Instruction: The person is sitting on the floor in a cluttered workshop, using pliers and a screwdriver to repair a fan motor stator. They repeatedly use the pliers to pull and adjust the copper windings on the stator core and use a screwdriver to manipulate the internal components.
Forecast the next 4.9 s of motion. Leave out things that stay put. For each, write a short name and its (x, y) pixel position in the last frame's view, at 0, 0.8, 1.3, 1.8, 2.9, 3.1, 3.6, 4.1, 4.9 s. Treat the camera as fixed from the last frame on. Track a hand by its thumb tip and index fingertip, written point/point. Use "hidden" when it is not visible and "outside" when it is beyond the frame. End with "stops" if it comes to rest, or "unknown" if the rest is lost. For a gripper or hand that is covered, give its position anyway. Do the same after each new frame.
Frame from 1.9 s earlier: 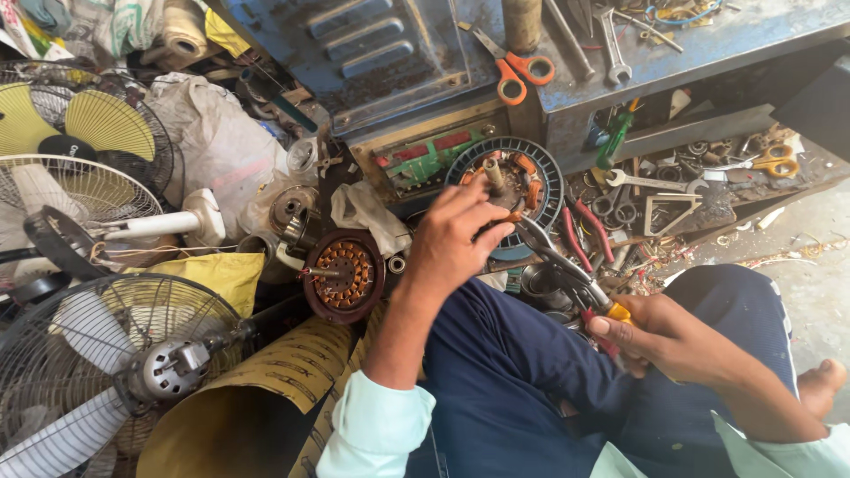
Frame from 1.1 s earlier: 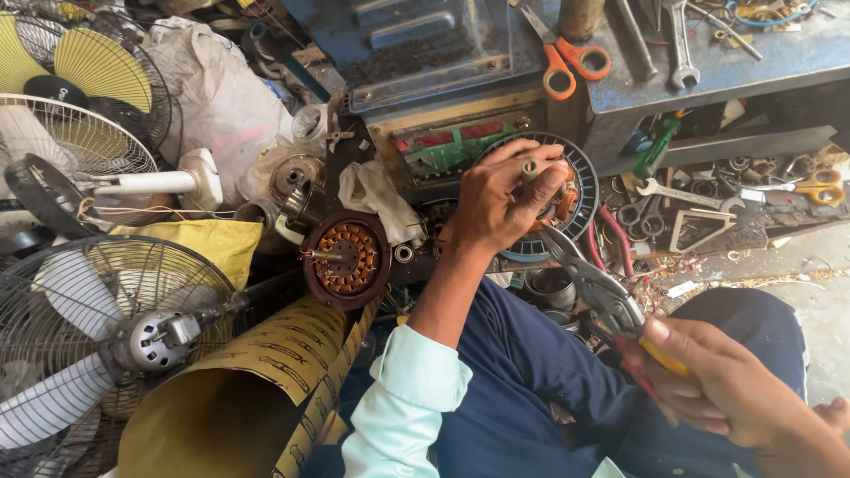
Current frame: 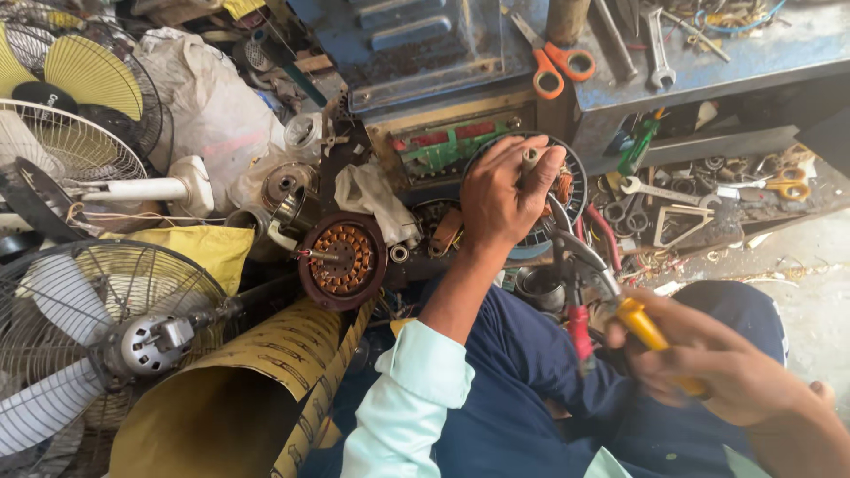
metal snips with yellow and red handles: (600, 303) (613, 303) (608, 304) (630, 308) (646, 286) (641, 298) (622, 300) (617, 296) (637, 281)
left hand: (560, 157)/(544, 148) (605, 341)/(623, 326) (589, 324)/(510, 285) (556, 187)/(560, 166) (569, 173)/(559, 163) (564, 174)/(555, 160) (572, 176)/(561, 162) (570, 173)/(559, 164) (563, 166)/(553, 158)
right hand: (637, 344)/(615, 305) (656, 323)/(642, 307) (615, 346)/(601, 338) (614, 340)/(624, 358) (644, 327)/(664, 331) (657, 351)/(675, 327) (647, 355)/(656, 345) (642, 316)/(624, 316) (622, 312)/(667, 345)

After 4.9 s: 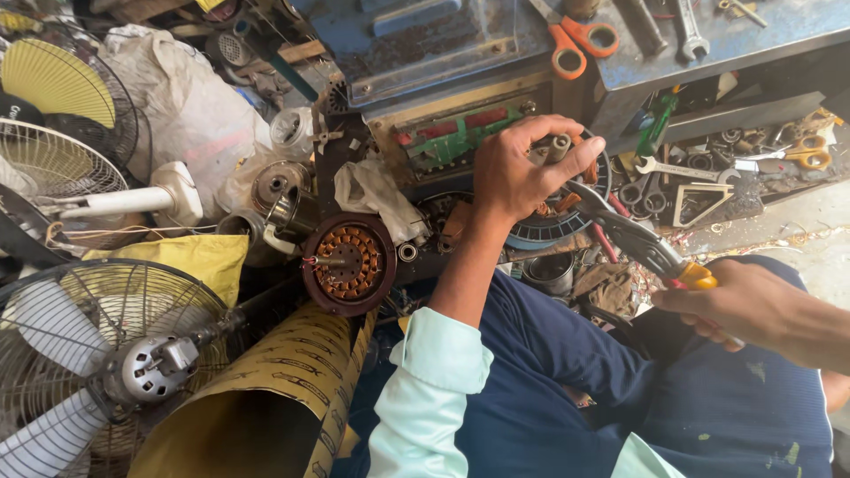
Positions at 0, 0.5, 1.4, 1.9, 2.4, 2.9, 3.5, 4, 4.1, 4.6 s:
metal snips with yellow and red handles: (668, 263) (675, 264) (649, 273) (650, 270) (657, 263) (677, 255) (628, 319) (625, 319) (624, 316) (641, 290)
fan stator with copper coils, shaft and black slotted rim: (549, 179) (550, 183) (566, 181) (567, 180) (569, 183) (562, 180) (575, 181) (568, 182) (566, 181) (555, 188)
left hand: (598, 147)/(581, 138) (600, 152)/(586, 149) (608, 153)/(591, 146) (607, 151)/(589, 143) (608, 154)/(590, 141) (604, 147)/(585, 139) (591, 153)/(552, 102) (598, 211)/(574, 189) (596, 214)/(571, 190) (571, 220)/(554, 197)
right hand: (655, 296)/(704, 328) (688, 309)/(713, 296) (668, 304)/(658, 294) (642, 300)/(672, 325) (654, 298)/(691, 315) (709, 280)/(750, 268) (614, 340)/(643, 334) (615, 330)/(642, 334) (614, 329)/(642, 334) (620, 313)/(636, 318)

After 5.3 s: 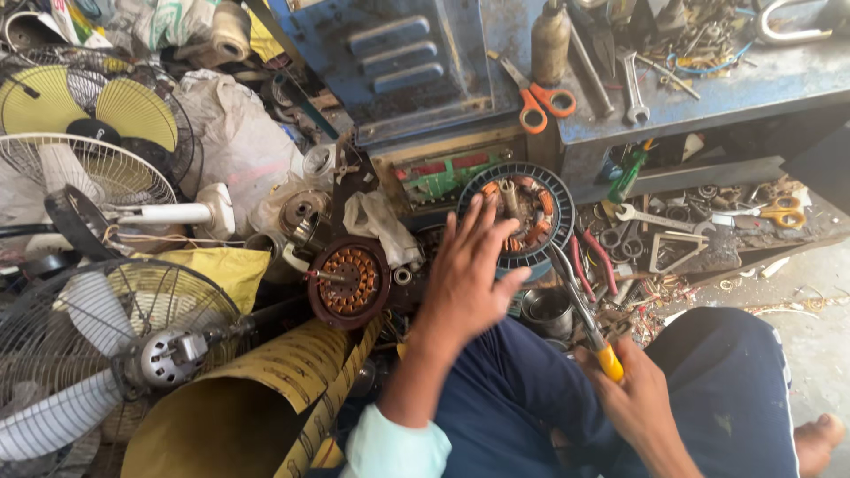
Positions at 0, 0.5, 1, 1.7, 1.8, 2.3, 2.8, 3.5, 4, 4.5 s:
metal snips with yellow and red handles: (594, 332) (608, 335) (606, 330) (605, 323) (609, 325) (595, 296) (604, 320) (623, 318) (638, 292) (642, 304)
left hand: (525, 268)/(512, 226) (549, 235)/(533, 223) (545, 254)/(513, 219) (557, 220)/(538, 210) (554, 220)/(539, 212) (535, 238)/(524, 226) (536, 243)/(526, 229) (517, 219)/(494, 175) (541, 183)/(534, 176) (501, 162)/(530, 172)
right hand: (581, 358)/(603, 359) (592, 355)/(616, 374) (584, 354)/(600, 364) (584, 352)/(599, 361) (587, 351)/(604, 356) (586, 325)/(598, 309) (597, 353)/(619, 325) (640, 363)/(656, 331) (658, 332)/(654, 302) (677, 334)/(676, 311)

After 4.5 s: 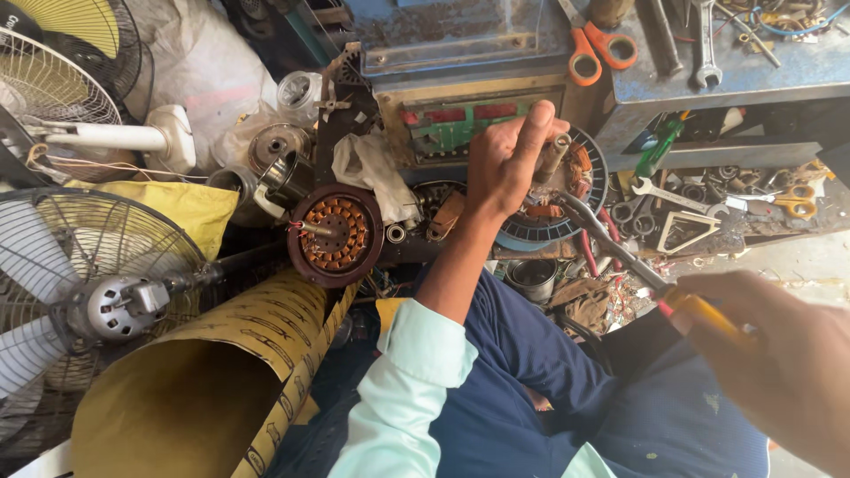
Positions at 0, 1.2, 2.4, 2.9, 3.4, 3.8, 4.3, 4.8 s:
metal snips with yellow and red handles: (660, 287) (645, 284) (642, 271) (622, 226) (664, 279) (651, 279) (642, 268) (635, 270)
fan stator with copper coils, shaft and black slotted rim: (547, 181) (540, 184) (523, 183) (527, 186) (530, 169) (546, 168) stops
left hand: (540, 112)/(559, 127) (539, 122)/(561, 134) (563, 171)/(555, 182) (569, 164)/(561, 182) (567, 143)/(564, 147) (574, 152)/(568, 137) (573, 151)/(567, 144) (566, 151)/(564, 151)
right hand: (697, 323)/(695, 297) (656, 310)/(672, 283) (491, 207)/(497, 201) (498, 190)/(508, 176) (668, 312)/(679, 292) (676, 319)/(678, 287) (660, 291)/(659, 272) (645, 299)/(658, 274)

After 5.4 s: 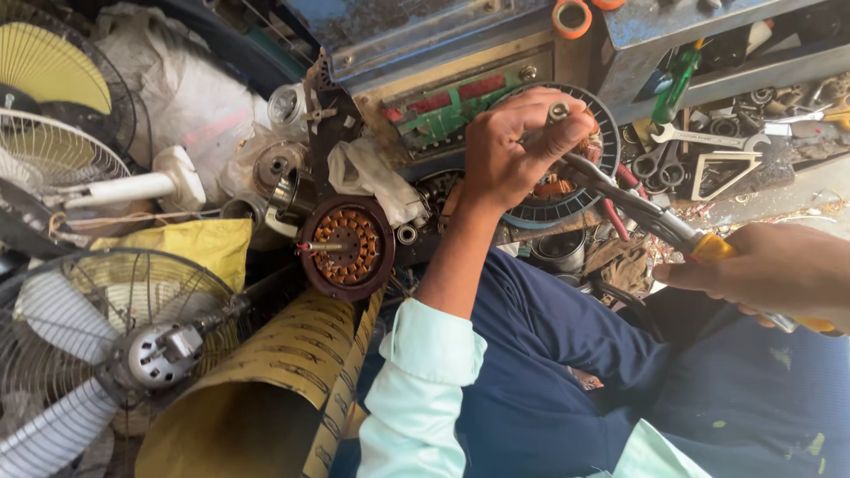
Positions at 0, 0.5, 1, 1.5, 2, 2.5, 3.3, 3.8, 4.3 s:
metal snips with yellow and red handles: (695, 243) (702, 208) (695, 230) (683, 242) (683, 243) (683, 242) (661, 253) (673, 256) (689, 246)
left hand: (585, 123)/(582, 120) (584, 128)/(579, 131) (582, 118)/(574, 113) (583, 124)/(576, 118) (581, 133)/(566, 128) (584, 135)/(569, 132) (572, 116)/(568, 122) (580, 131)/(573, 126) (584, 131)/(577, 130)
right hand: (663, 280)/(736, 300) (722, 258)/(693, 243) (734, 274)/(753, 244) (752, 302)/(755, 284) (760, 277)/(747, 268) (737, 280)/(747, 251) (685, 285)/(718, 273) (674, 316)/(687, 277) (673, 300)/(726, 297)

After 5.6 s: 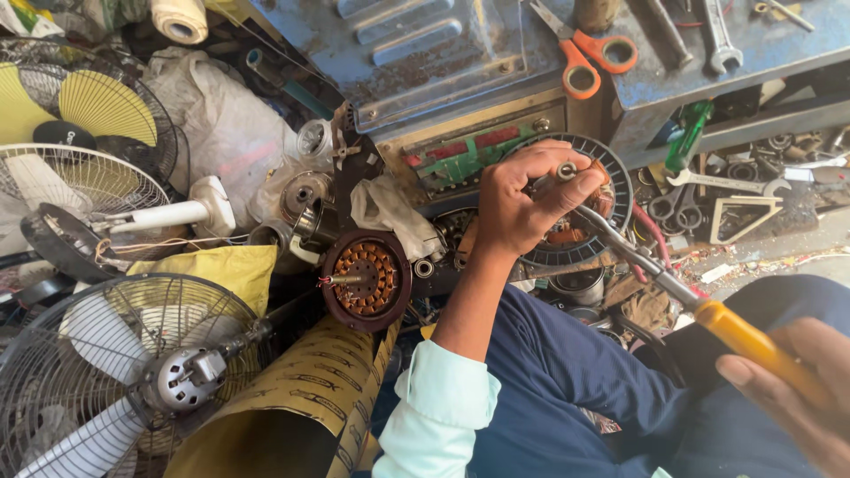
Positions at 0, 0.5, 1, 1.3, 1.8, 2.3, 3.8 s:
metal snips with yellow and red handles: (693, 303) (700, 286) (703, 268) (678, 304) (695, 311) (684, 314) (690, 318)
left hand: (594, 178)/(584, 164) (596, 178)/(586, 169) (599, 174)/(586, 165) (600, 179)/(588, 168) (598, 185)/(585, 171) (598, 188)/(587, 174) (597, 187)/(561, 195)
right hand: (731, 365)/(754, 356) (737, 316)/(749, 310) (758, 267)/(762, 278) (709, 342)/(721, 345) (732, 402)/(727, 318) (793, 374)/(721, 314) (799, 378)/(791, 375)

